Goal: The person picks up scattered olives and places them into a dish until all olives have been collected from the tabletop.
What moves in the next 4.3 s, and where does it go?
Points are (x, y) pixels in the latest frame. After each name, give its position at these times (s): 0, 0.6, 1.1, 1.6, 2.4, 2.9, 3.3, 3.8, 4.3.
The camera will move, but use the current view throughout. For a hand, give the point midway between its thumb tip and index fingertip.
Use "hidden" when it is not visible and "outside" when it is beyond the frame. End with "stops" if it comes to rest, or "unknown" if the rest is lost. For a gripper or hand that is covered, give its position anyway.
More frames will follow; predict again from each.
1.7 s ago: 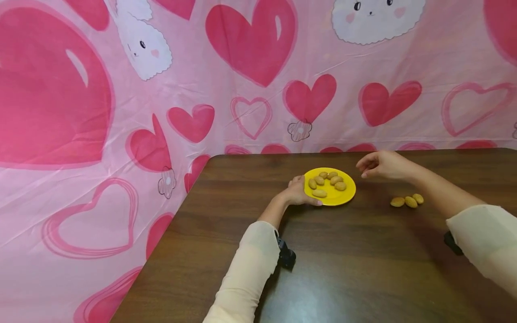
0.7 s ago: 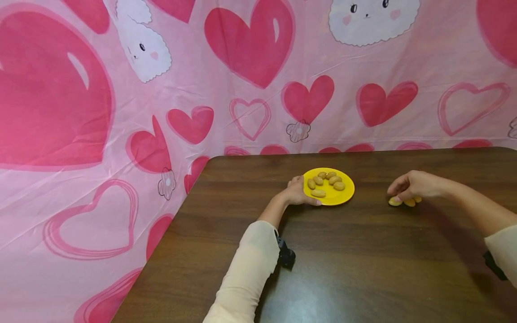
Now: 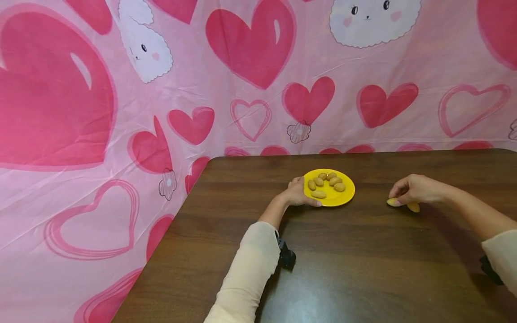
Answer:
yellow-green olive: (393, 202) (385, 195) (376, 189) (364, 185) (341, 190) (333, 195) stops
right hand: (396, 204) (386, 196) (376, 190) (363, 185) (340, 189) (333, 194) (331, 196) (331, 196) (337, 190)

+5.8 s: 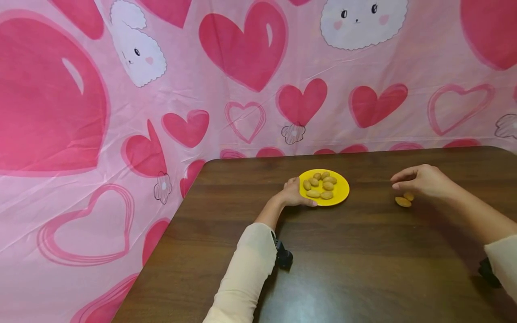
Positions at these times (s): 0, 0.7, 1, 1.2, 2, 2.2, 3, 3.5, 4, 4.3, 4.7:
yellow-green olive: (409, 196) (409, 196) (409, 196) (408, 196) (406, 191) (402, 189) (379, 183) (364, 182) (348, 184) (340, 187) (335, 191)
right hand: (394, 184) (414, 192) (411, 195) (409, 196) (408, 191) (403, 189) (380, 183) (364, 182) (348, 184) (340, 187) (335, 191)

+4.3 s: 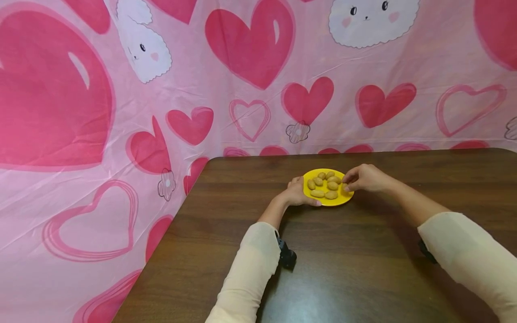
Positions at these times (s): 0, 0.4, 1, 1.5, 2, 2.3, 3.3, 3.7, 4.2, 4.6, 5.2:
yellow-green olive: (410, 204) (410, 204) (410, 204) (410, 204) (410, 204) (410, 204) (410, 204) (408, 202) (407, 201) (399, 197) (388, 191)
right hand: (345, 187) (340, 192) (339, 192) (344, 188) (363, 186) (377, 187) (406, 198) (410, 202) (410, 203) (400, 197) (391, 191)

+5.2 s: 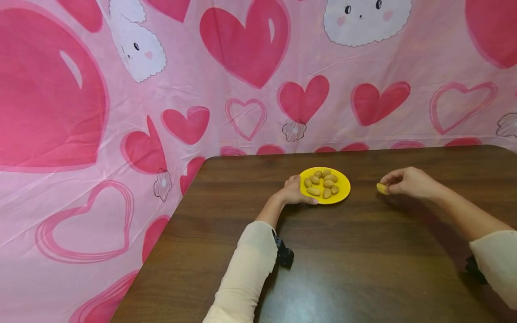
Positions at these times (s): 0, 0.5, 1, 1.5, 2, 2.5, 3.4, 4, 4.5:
yellow-green olive: (383, 188) (373, 184) (364, 180) (350, 178) (336, 179) (324, 182) (319, 185) stops
right hand: (386, 189) (375, 184) (365, 179) (350, 177) (339, 178) (326, 182) (322, 186) stops

